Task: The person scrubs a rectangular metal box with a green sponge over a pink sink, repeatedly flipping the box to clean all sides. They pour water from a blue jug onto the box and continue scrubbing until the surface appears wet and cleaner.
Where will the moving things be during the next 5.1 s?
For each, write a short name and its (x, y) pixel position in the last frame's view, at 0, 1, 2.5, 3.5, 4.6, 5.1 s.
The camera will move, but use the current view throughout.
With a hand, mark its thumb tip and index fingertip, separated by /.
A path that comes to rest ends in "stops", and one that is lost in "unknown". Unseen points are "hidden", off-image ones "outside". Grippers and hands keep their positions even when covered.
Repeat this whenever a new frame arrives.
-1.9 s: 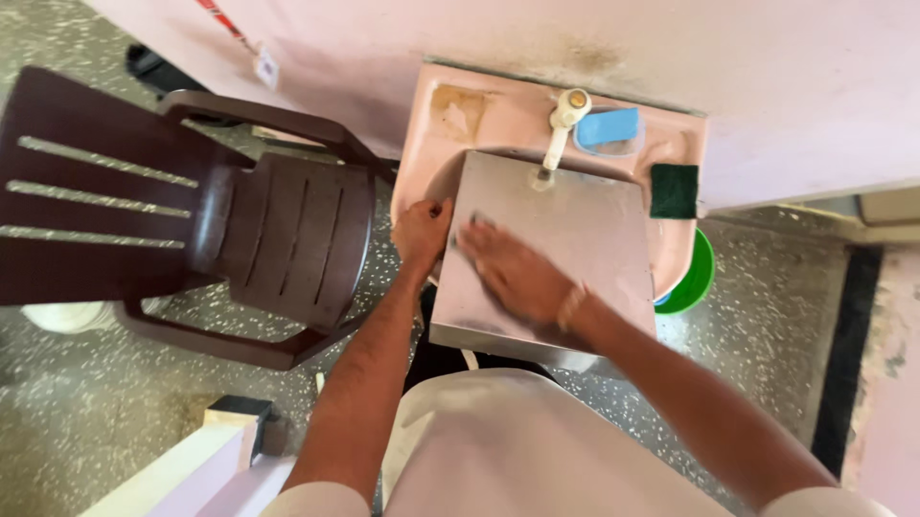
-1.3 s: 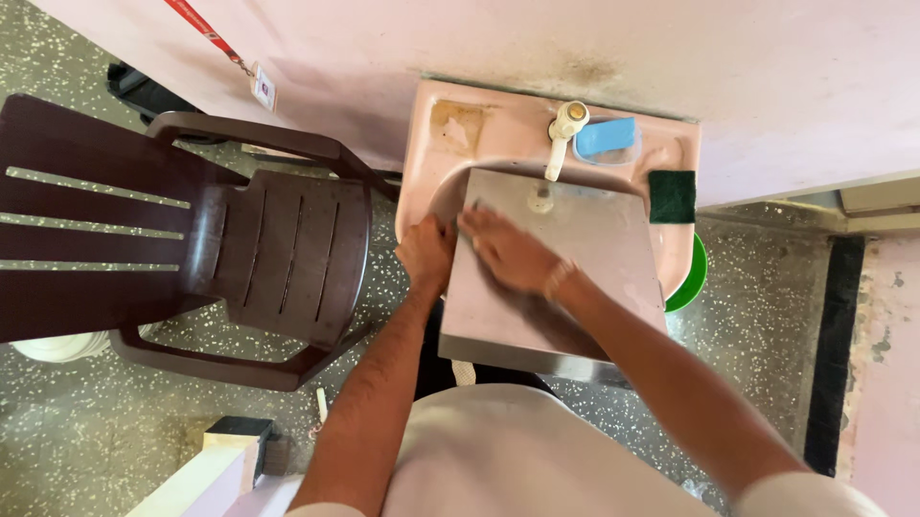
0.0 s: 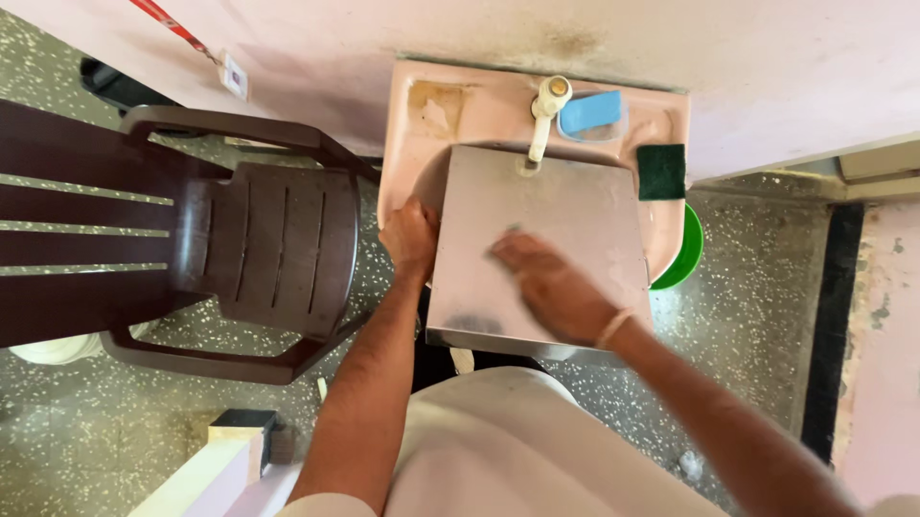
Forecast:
green scrubbing sponge: (506, 247) (561, 225) (584, 198) (634, 306) (620, 288) (628, 289)
right hand: (517, 267)/(498, 236) (567, 257)/(548, 223) (602, 194)/(592, 187) (648, 322)/(648, 277) (641, 296)/(619, 266) (635, 305)/(624, 276)

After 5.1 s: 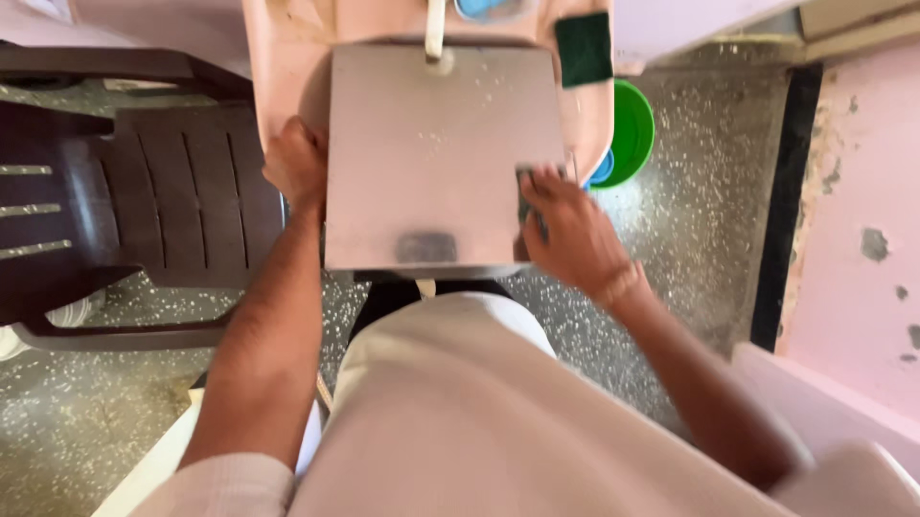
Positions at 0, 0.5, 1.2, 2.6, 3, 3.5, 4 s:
rectangular metal box: (443, 158) (443, 162) (436, 169) (448, 176) (446, 177) (449, 178) (454, 171)
green scrubbing sponge: (533, 194) (493, 163) (505, 73) (363, 84) (393, 80) (432, 81) (447, 75)
right hand: (541, 211)/(528, 180) (504, 187)/(491, 159) (499, 82)/(490, 83) (379, 96)/(375, 80) (404, 109)/(405, 100) (441, 110)/(445, 102) (454, 105)/(455, 87)

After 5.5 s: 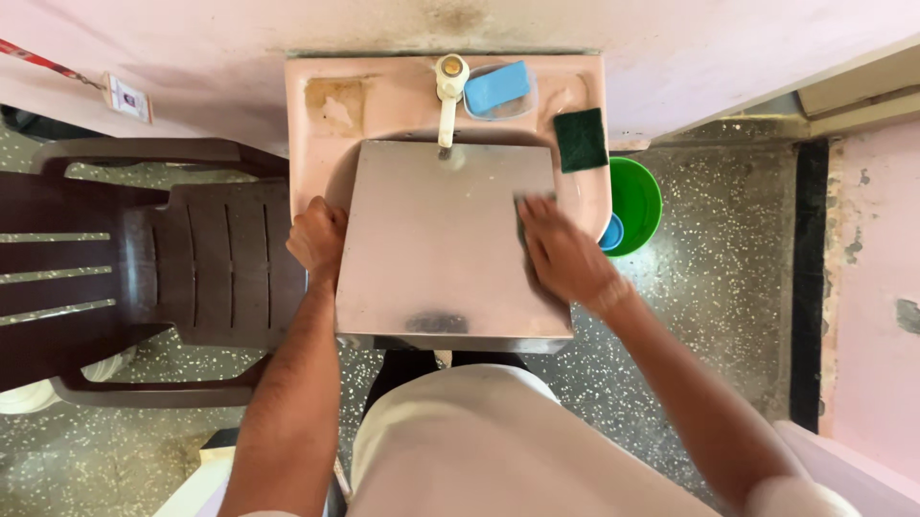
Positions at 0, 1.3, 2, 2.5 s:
rectangular metal box: (454, 240) (457, 225) (433, 232) (453, 220)
green scrubbing sponge: (529, 207) (538, 301) (455, 298) (333, 277)
left hand: (333, 209)/(329, 221) (341, 194)/(335, 203) (340, 248)/(366, 249) (335, 236)/(375, 235)
right hand: (533, 231)/(524, 204) (545, 321)/(534, 296) (458, 319)/(448, 307) (352, 288)/(334, 280)

